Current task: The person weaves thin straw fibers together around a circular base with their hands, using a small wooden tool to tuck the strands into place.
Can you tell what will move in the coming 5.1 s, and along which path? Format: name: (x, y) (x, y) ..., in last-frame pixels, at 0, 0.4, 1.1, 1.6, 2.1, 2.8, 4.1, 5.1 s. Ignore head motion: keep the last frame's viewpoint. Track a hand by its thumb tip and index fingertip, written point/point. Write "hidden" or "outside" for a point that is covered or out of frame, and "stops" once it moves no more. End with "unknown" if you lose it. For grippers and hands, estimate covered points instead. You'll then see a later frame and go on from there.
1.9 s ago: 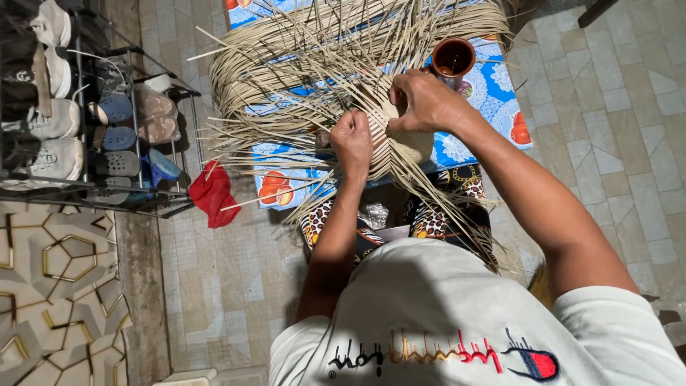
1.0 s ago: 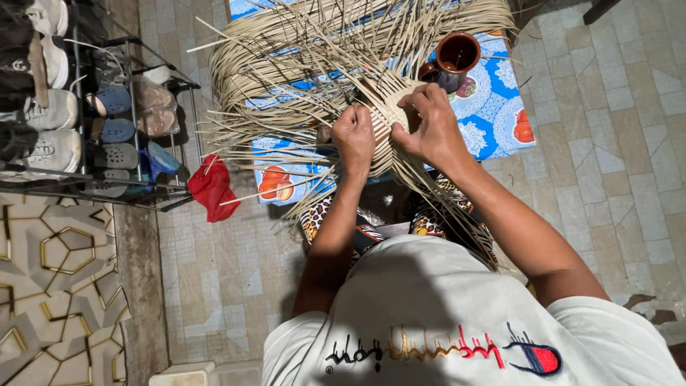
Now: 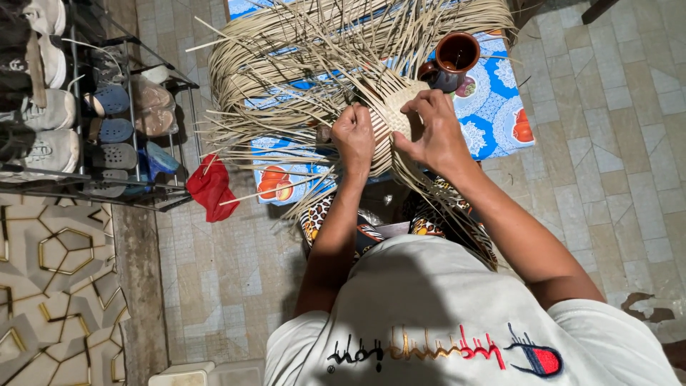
woven straw piece on a round wooden mold: (394, 121) (393, 120) (396, 120) (398, 120) (398, 120) (405, 124) (395, 108) (397, 105)
left hand: (358, 108)/(365, 128) (357, 109)/(364, 127) (358, 101)/(362, 124) (380, 110)/(362, 94) (393, 136)/(376, 135) (391, 128)/(392, 109) (348, 111)/(353, 136) (342, 114)/(338, 100)
right hand: (397, 136)/(405, 112) (401, 141)/(386, 134) (411, 110)/(407, 104) (395, 120)/(393, 96) (375, 124)/(385, 104) (572, 138)/(653, 109) (369, 130)/(365, 93) (369, 128)/(366, 90)

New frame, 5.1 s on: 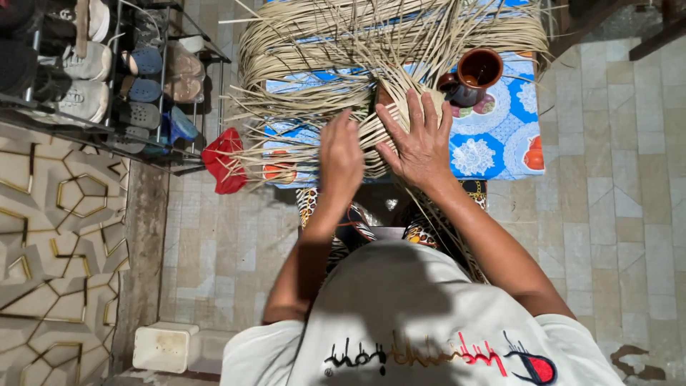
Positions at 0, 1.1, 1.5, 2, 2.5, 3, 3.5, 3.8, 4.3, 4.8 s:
woven straw piece on a round wooden mold: (405, 125) (415, 124) (416, 129) (417, 131) (423, 129) (421, 136) (421, 132) stops
left hand: (351, 125)/(351, 110) (371, 111)/(375, 134) (376, 117)/(377, 142) (377, 118)/(377, 113) (379, 126)/(382, 112) (376, 137)/(381, 124) (376, 127)/(378, 120) (379, 130)/(379, 145) (380, 127)/(379, 141) (379, 117)/(379, 115)
right hand: (374, 143)/(377, 107) (378, 144)/(377, 109) (479, 114)/(465, 92) (451, 106)/(436, 111) (464, 102)/(449, 88) (466, 118)/(456, 101) (464, 111)/(453, 94) (411, 144)/(451, 93) (391, 153)/(386, 134) (407, 140)/(413, 116)

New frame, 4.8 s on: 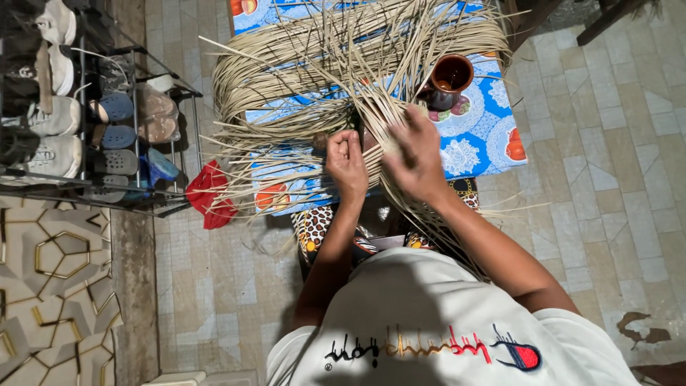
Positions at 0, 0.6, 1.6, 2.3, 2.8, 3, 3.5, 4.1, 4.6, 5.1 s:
right hand: (383, 151)/(385, 127) (413, 115)/(410, 116) (419, 125)/(417, 116) (406, 120)/(422, 110) (405, 114)/(395, 123) (370, 110)/(402, 107) (404, 100)/(397, 55) (579, 205)/(627, 175) (441, 171)/(399, 115) (403, 149)/(390, 147)

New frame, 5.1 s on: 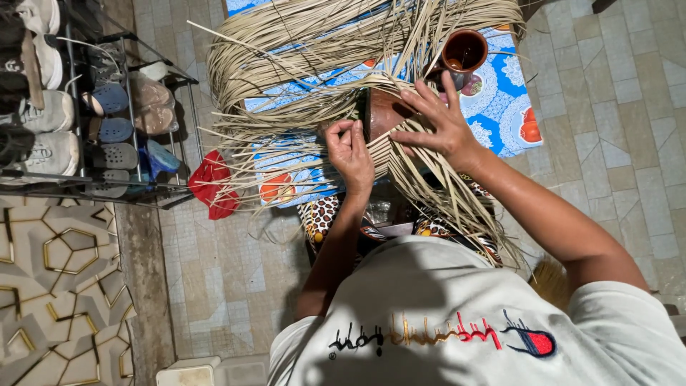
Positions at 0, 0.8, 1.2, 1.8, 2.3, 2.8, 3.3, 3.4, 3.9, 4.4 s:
left hand: (357, 125)/(351, 125) (371, 134)/(363, 122) (392, 165)/(390, 136) (392, 159)/(395, 140) (396, 159)/(397, 135) (389, 160)/(393, 134) (393, 158)/(396, 136) (393, 156)/(397, 134) stops
right hand: (404, 134)/(391, 133) (399, 148)/(392, 136) (401, 150)/(392, 139) (390, 117)/(399, 113) (409, 142)/(411, 137) (404, 132)/(398, 122) (389, 110)/(392, 105) (390, 110)/(392, 98) (412, 138)/(412, 131) (410, 105)/(410, 94)

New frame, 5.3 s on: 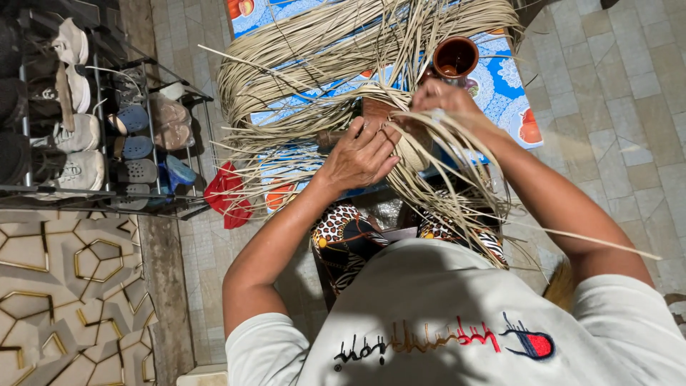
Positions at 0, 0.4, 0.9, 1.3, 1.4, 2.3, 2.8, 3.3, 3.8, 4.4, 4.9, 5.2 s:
woven straw piece on a round wooden mold: (399, 135) (399, 137) (398, 137) (396, 138) (396, 138) (394, 141) (400, 137) (401, 133) (399, 128) (394, 142) (391, 140) (391, 150)
left hand: (399, 159)/(399, 134) (401, 160)/(401, 134) (401, 159)/(400, 134) (401, 159)/(400, 137) (402, 160)/(401, 137) (378, 135)/(384, 85) (368, 69)/(372, 64) (333, 75)/(331, 42) (362, 140)/(358, 158) (357, 144)/(357, 167) (354, 142)/(356, 161) (343, 145)/(344, 160)
right hand: (419, 111)/(419, 109) (404, 116)/(404, 109) (424, 147)/(420, 134) (401, 112)/(398, 100) (406, 114)/(398, 85) (449, 248)/(423, 241) (542, 228)/(523, 235) (419, 111)/(410, 115) (406, 114)/(407, 111) (397, 118)/(402, 123) (280, 30)/(276, 50) (176, 125)/(118, 75)

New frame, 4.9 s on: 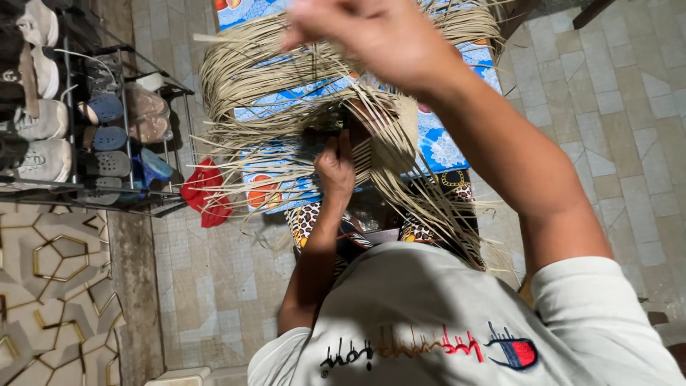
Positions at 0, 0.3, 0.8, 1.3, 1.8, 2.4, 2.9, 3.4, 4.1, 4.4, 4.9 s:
left hand: (347, 136)/(348, 155) (337, 138)/(336, 154) (361, 135)/(365, 116) (361, 142)/(366, 136) (344, 154)/(347, 149) (354, 148)/(355, 139) (357, 138)/(350, 146) (354, 136)/(354, 152) (353, 136)/(354, 157) stops
right hand: (293, 10)/(285, 32) (193, 92)/(135, 37) (416, 129)/(414, 111) (407, 127)/(401, 114) (413, 129)/(397, 120) (370, 156)/(367, 133) (365, 154)/(368, 129) (363, 153)/(369, 130) (423, 130)/(433, 95) (397, 167)/(398, 98) (345, 88)/(328, 50)

